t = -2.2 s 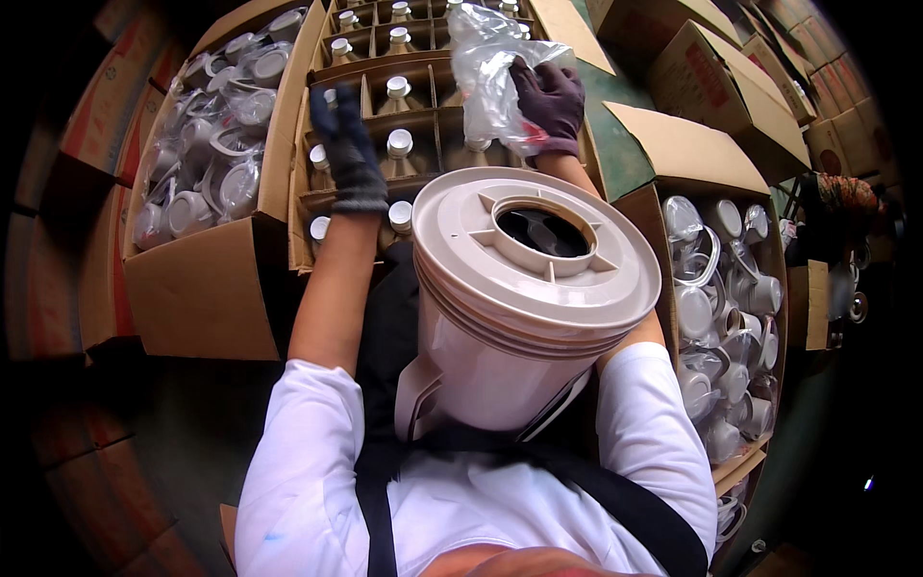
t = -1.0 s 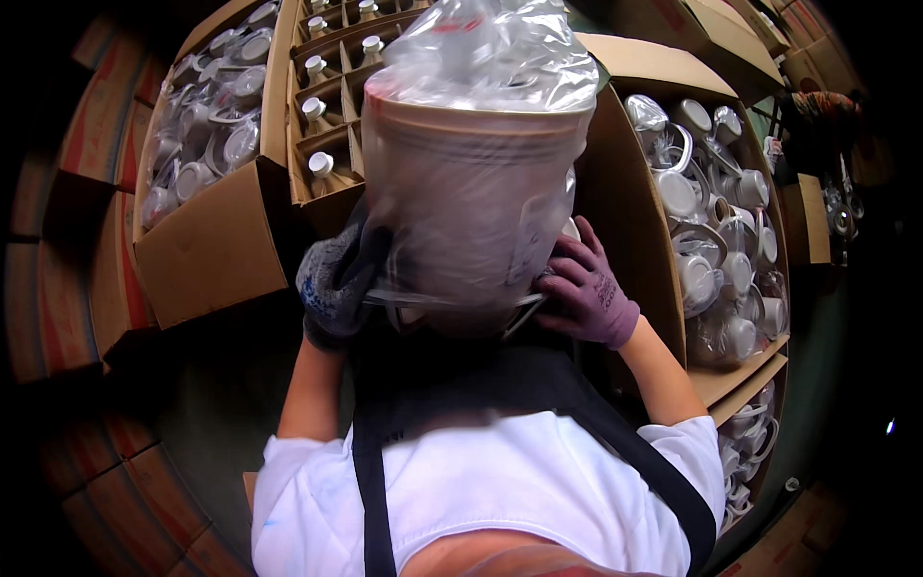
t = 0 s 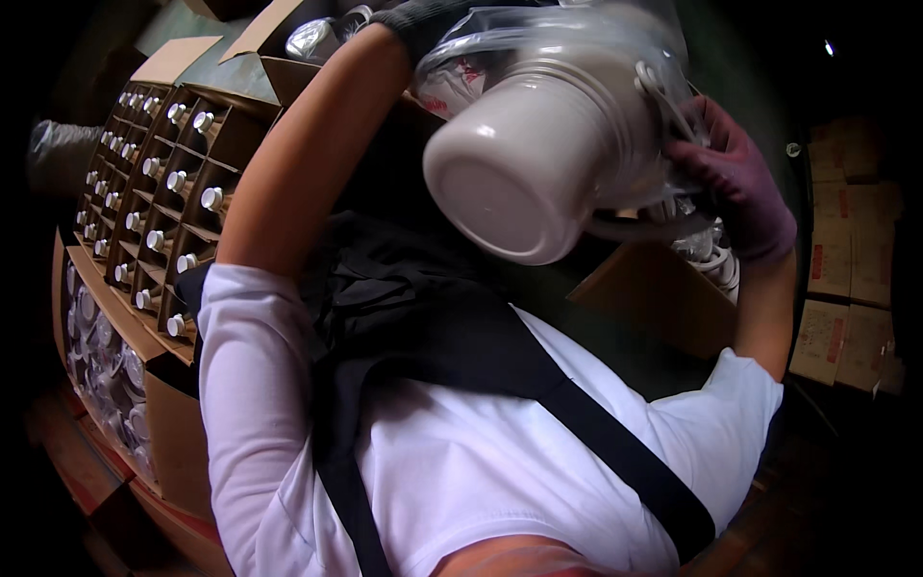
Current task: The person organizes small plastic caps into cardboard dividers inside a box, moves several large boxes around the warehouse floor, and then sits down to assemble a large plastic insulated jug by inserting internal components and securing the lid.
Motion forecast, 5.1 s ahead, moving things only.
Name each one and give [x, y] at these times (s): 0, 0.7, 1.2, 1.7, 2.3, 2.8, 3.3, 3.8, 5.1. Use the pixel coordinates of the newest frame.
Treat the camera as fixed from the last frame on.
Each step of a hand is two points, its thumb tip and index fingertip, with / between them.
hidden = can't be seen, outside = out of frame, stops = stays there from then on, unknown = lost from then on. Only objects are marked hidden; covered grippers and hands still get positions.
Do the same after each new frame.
beige plastic insulated jug: [577, 123] [599, 78] [574, 94] [552, 139] stops
clear plastic bag with red print: [555, 58] [555, 120] [546, 109] [542, 139] stops
beige plastic insulated jug: hidden hidden hidden [573, 90] [579, 101] [602, 96] [589, 94] [634, 55] [254, 267]
clear plastic bag with red print: hidden hidden hidden [566, 99] [568, 107] [577, 103] [586, 100] [614, 63] [132, 342]
left hand: [494, 21]/[502, 12] [545, 47]/[550, 57] [553, 48]/[554, 69] [495, 146]/[505, 138] [282, 205]/[307, 188] [292, 215]/[312, 195] [299, 231]/[314, 213] [290, 239]/[303, 218] [89, 383]/[88, 389]
right hand: [677, 132]/[672, 112] [681, 150]/[673, 125] [665, 94]/[654, 87] [613, 133]/[614, 127] [584, 87]/[575, 72] [559, 102]/[561, 102] [556, 97]/[558, 95] outside [368, 176]/[353, 160]

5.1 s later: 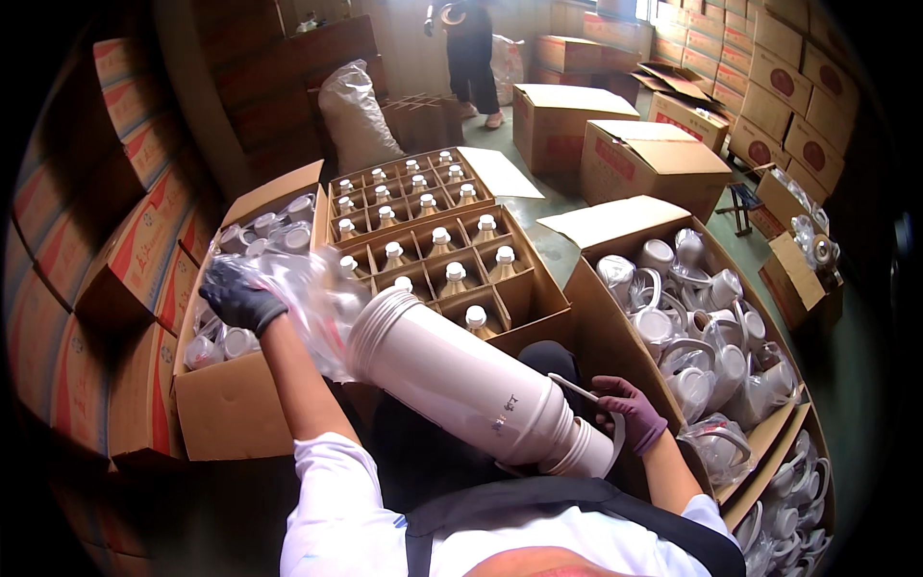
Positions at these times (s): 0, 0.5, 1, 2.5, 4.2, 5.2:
beige plastic insulated jug: [469, 387] [479, 370] [463, 360] [452, 347] [400, 348] [439, 358]
clear plastic bag with red print: [303, 303] [309, 317] [291, 341] stops
round beige jug base lid with black center: [369, 329] [400, 299] [410, 272] [342, 309] [282, 302] [323, 311]
left hand: [251, 270]/[243, 269] [344, 293]/[352, 283] [405, 279]/[400, 278] [341, 339]/[347, 340] [257, 353]/[275, 314] [297, 336]/[319, 315]
right hand: [602, 403]/[597, 385] [600, 399]/[598, 384] [575, 411]/[579, 390] [589, 397]/[573, 393] [529, 340]/[527, 319] [557, 380]/[566, 324]

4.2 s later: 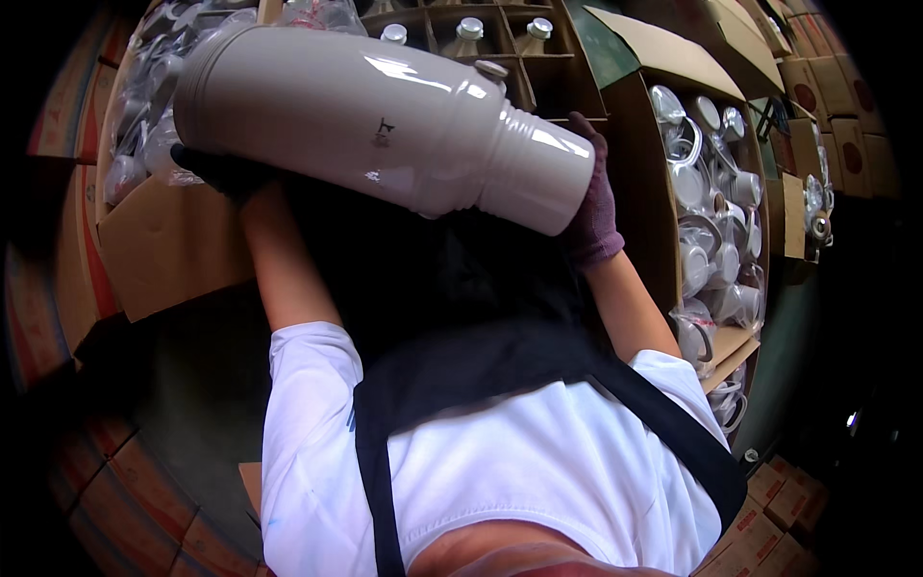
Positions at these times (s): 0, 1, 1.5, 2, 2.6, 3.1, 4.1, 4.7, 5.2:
beige plastic insulated jug: [375, 123] [435, 146] [454, 140] [447, 140] [449, 152] [445, 143] [451, 198] [462, 198] [453, 197]
round beige jug base lid with black center: [195, 79] [260, 78] [272, 69] [262, 61] [271, 67] [276, 57] hidden hidden hidden
left hand: [168, 160]/[191, 95] [224, 116]/[258, 80] [232, 108]/[266, 73] [218, 106]/[253, 71] [213, 111]/[249, 71] [213, 104]/[245, 70] [274, 70]/[265, 64] [264, 77]/[289, 75] [275, 74]/[294, 81]
right hand: [566, 153]/[563, 121] [605, 233]/[638, 167] [579, 249]/[660, 189] [630, 205]/[586, 206] [608, 272]/[633, 188] [579, 231]/[601, 182] [574, 287]/[593, 220] [538, 308]/[596, 245] [544, 272]/[572, 208]

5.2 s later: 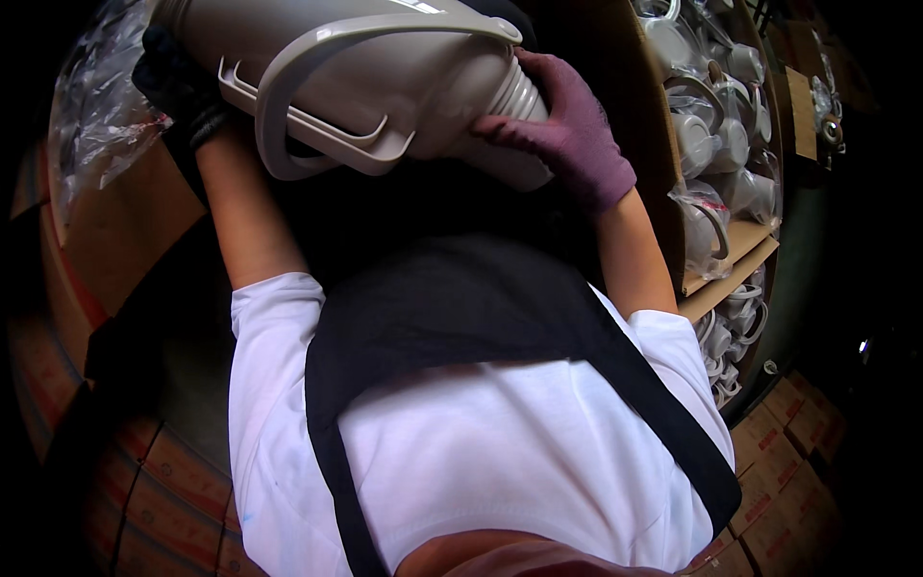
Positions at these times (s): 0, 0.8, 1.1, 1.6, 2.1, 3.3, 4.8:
beige plastic insulated jug: [353, 79] [335, 59] [410, 65] [409, 66] outside [364, 11] [406, 23]
left hand: [152, 43]/[176, 38] outside outside outside unknown
right hand: [480, 137]/[514, 61] [401, 125]/[376, 107] [573, 149]/[549, 122] [586, 188]/[574, 118] [346, 72]/[330, 76] outside outside

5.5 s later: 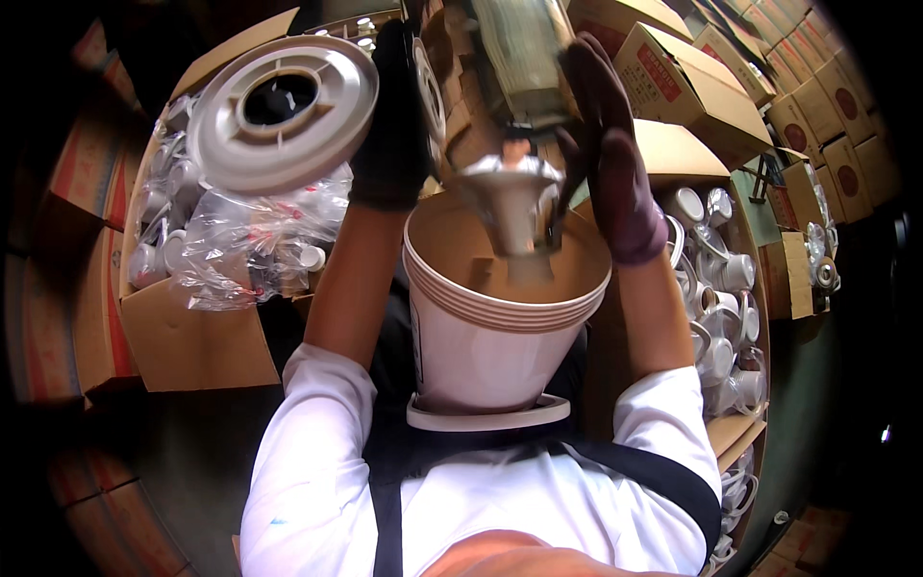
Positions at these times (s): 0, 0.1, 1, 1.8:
round beige jug base lid with black center: [281, 113] [256, 155] [352, 92] [502, 195]
shiny glass vacuum liner: [505, 123] [495, 128] [453, 221] hidden
left hand: [412, 83]/[406, 57] [352, 127]/[379, 96] [329, 130]/[300, 105] [482, 247]/[474, 187]
right hand: [643, 125]/[581, 62] [630, 188]/[575, 100] [476, 190]/[456, 170] [596, 188]/[539, 156]

